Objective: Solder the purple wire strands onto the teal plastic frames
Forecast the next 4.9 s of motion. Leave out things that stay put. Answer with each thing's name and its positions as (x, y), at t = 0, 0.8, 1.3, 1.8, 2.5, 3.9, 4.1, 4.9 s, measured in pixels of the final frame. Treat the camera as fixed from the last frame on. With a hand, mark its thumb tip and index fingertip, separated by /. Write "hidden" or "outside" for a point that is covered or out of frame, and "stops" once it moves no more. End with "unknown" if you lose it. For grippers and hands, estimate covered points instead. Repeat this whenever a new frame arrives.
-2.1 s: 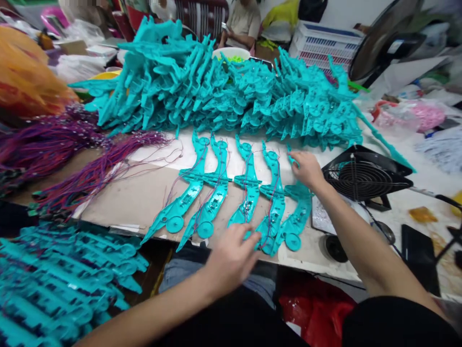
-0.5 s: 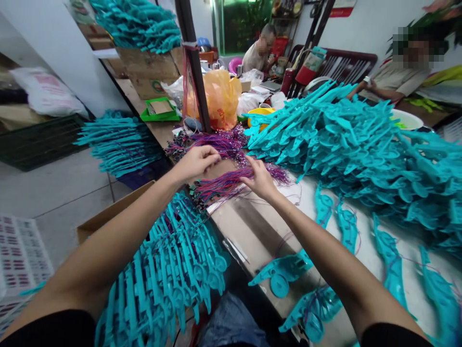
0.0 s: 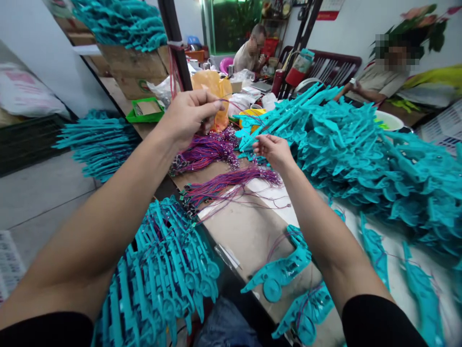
purple wire strand: (242, 113) (290, 99) (362, 112) (349, 112) (353, 117) hidden hidden hidden
purple wire strand: hidden hidden hidden hidden (234, 195) (345, 115) (330, 123) hidden
left hand: (222, 108)/(222, 110) (233, 59)/(243, 72) (317, 93)/(320, 88) unknown
right hand: (251, 142)/(252, 147) (320, 146)/(314, 151) (400, 143)/(386, 147) (389, 142)/(385, 143) (257, 191)/(254, 191) (373, 137)/(368, 138) (360, 148)/(358, 147) (247, 184)/(246, 187)

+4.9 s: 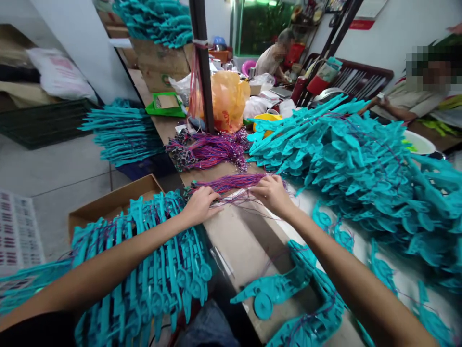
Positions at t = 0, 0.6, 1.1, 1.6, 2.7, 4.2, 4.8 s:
purple wire strand: (236, 197) (297, 122) (376, 123) (347, 140) hidden hidden hidden
purple wire strand: hidden hidden hidden hidden (251, 188) (281, 142) (356, 90)
left hand: (223, 208)/(221, 199) (283, 94)/(288, 117) (382, 47)/(375, 60) unknown
right hand: (251, 192)/(250, 194) (284, 160)/(283, 156) (360, 178)/(350, 176) (378, 173)/(375, 174) (272, 188)/(274, 194) (290, 172)/(293, 176) (331, 162)/(320, 166)

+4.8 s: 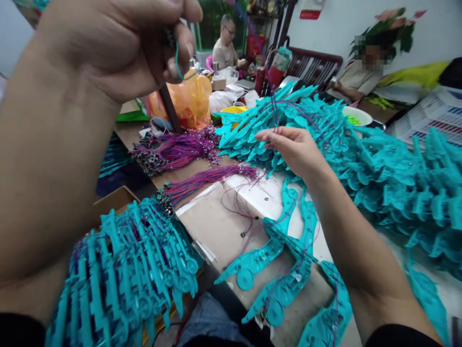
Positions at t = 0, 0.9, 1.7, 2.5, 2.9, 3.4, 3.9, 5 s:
purple wire strand: (263, 67) (298, 114) hidden hidden hidden hidden hidden hidden
purple wire strand: (242, 207) (242, 207) (242, 209) (223, 193) outside (316, 60) (337, 88) (305, 130)
left hand: outside/(205, 22) (257, 117)/(257, 112) (234, 213)/(233, 219) unknown
right hand: (267, 134)/(264, 140) (331, 139)/(333, 138) (249, 213)/(248, 214) (240, 223)/(239, 225) (422, 51)/(431, 65) (303, 66)/(291, 82) (356, 96)/(336, 80) (337, 141)/(337, 141)

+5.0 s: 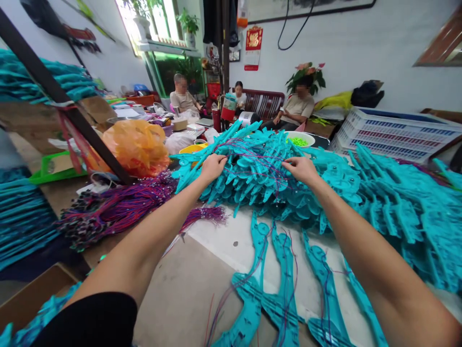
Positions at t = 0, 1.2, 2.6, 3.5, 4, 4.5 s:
purple wire strand: hidden (154, 248) (156, 205) (379, 201) (361, 198) hidden
left hand: (226, 159)/(228, 160) (133, 268)/(133, 270) (97, 207)/(89, 214) (330, 188)/(326, 191) (324, 178)/(323, 172) (129, 227)/(134, 226)
right hand: (283, 163)/(284, 163) (177, 242)/(169, 237) (199, 212)/(202, 209) (448, 230)/(436, 233) (411, 223)/(406, 225) unknown

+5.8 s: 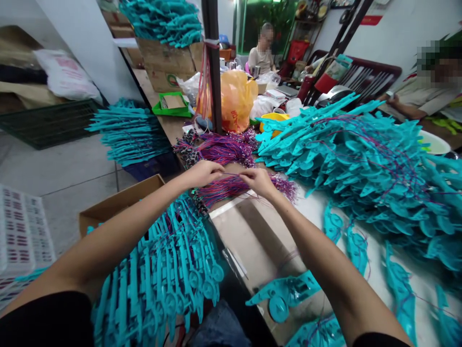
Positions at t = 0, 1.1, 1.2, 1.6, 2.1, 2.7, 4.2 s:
purple wire strand: (232, 173) (273, 168) (278, 160) (290, 154) (282, 159) (277, 137) (258, 217)
left hand: (223, 172)/(226, 172) (255, 152)/(252, 157) (257, 143)/(253, 149) (275, 135)/(270, 144) (272, 140)/(267, 149) (262, 110)/(258, 121) (214, 183)/(210, 185)
right hand: (241, 176)/(235, 175) (282, 159)/(285, 163) (283, 161)/(285, 164) (277, 164)/(280, 166) (273, 161)/(279, 164) (272, 155)/(274, 152) (304, 220)/(300, 220)

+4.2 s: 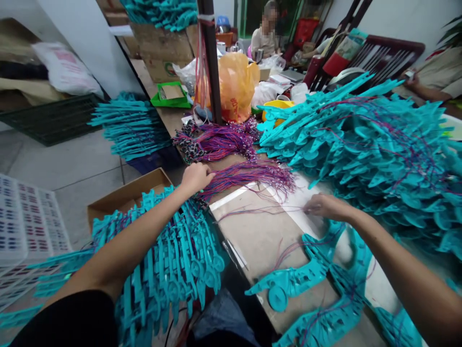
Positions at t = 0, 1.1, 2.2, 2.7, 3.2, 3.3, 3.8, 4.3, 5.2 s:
purple wire strand: hidden (235, 157) (255, 137) (262, 145) (267, 150) (270, 141) (263, 137) (257, 145) (247, 128)
left hand: (214, 175)/(210, 177) (223, 177)/(225, 162) (250, 126)/(251, 135) (253, 124)/(253, 138) (262, 137)/(259, 150) (260, 134)/(259, 147) (247, 129)/(248, 142) (239, 128)/(240, 142) (203, 124)/(210, 137)
right hand: (308, 212)/(304, 212) (243, 148)/(240, 152) (256, 145)/(256, 147) (269, 150)/(272, 155) (276, 142)/(280, 144) (275, 142)/(280, 144) (274, 138)/(275, 137) (274, 136)/(276, 132) (294, 128)/(296, 127)

